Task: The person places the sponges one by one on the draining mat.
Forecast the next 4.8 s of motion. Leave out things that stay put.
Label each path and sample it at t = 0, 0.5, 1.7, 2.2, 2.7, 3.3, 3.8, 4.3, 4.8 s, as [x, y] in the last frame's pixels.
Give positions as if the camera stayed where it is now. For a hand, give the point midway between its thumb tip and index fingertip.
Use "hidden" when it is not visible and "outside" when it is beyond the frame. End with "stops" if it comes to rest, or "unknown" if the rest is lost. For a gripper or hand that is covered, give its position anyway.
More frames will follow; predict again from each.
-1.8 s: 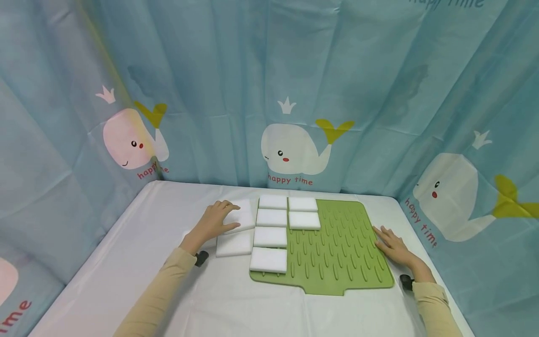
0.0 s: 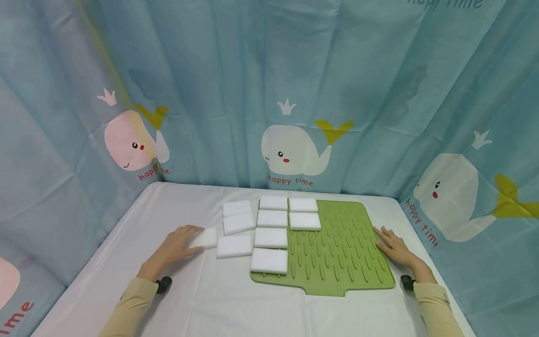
white rectangular sponge: [202, 239] [199, 237] [214, 228] [226, 227] [239, 225] [257, 225] [274, 225] [287, 226] [297, 228]
left hand: [197, 241] [193, 240] [209, 229] [221, 228] [235, 227] [253, 227] [271, 226] [285, 228] [295, 230]

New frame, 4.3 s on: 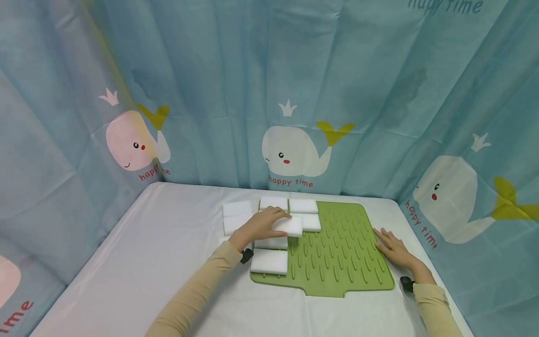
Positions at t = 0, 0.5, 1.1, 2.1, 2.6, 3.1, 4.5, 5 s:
white rectangular sponge: [287, 227] [297, 229] [307, 234] [308, 239] stops
left hand: [285, 228] [295, 231] [304, 236] [307, 241] [307, 243] [306, 244] [295, 227] [274, 216]

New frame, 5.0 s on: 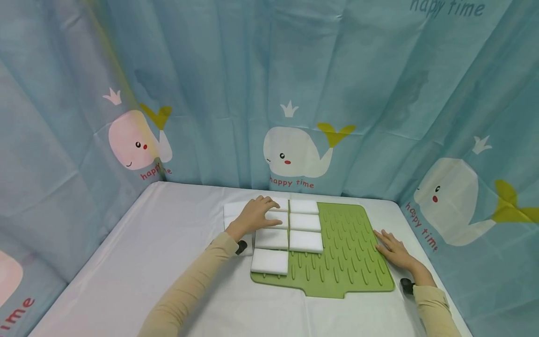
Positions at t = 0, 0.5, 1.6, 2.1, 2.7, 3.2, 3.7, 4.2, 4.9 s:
left hand: [275, 217] [252, 210] [229, 209] [228, 210] [226, 209] [227, 210] [227, 210] [226, 203] [229, 203]

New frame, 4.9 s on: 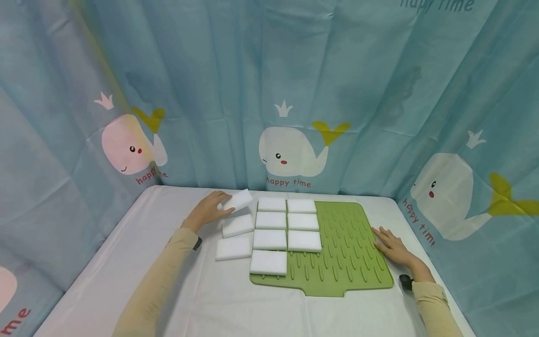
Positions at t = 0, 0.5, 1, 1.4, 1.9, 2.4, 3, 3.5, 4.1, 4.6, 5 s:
white rectangular sponge: [237, 200] [244, 201] [255, 202] [264, 206] [277, 218] [290, 230] [303, 248] [307, 256] [308, 263] stops
left hand: [226, 204] [232, 206] [242, 206] [252, 211] [266, 222] [280, 235] [294, 251] [298, 261] [299, 268] stops

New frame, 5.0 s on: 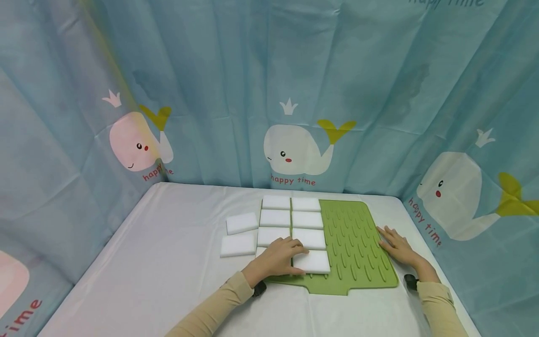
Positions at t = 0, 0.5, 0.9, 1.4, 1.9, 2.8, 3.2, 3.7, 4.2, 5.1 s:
white rectangular sponge: [242, 223] [242, 223] [242, 223] [242, 223] [242, 223] [242, 223] [242, 223] [243, 223] [243, 218] [250, 209]
left hand: [303, 266] [302, 265] [291, 253] [276, 240] [261, 228] [237, 219] [233, 222] [231, 225] [230, 223] [240, 213]

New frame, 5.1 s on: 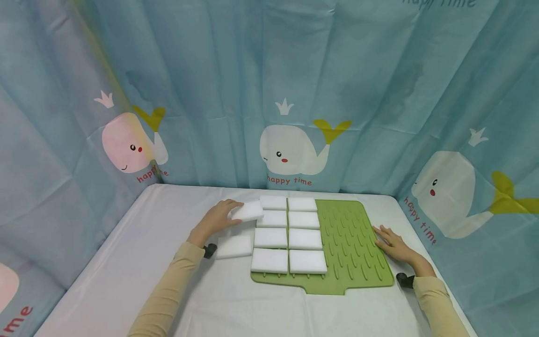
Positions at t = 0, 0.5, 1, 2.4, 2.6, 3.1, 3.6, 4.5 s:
white rectangular sponge: [247, 211] [256, 209] [271, 207] [312, 213] [316, 214] [327, 217] [335, 217] [337, 223]
left hand: [236, 214] [246, 213] [261, 210] [304, 215] [308, 216] [319, 220] [326, 221] [330, 225]

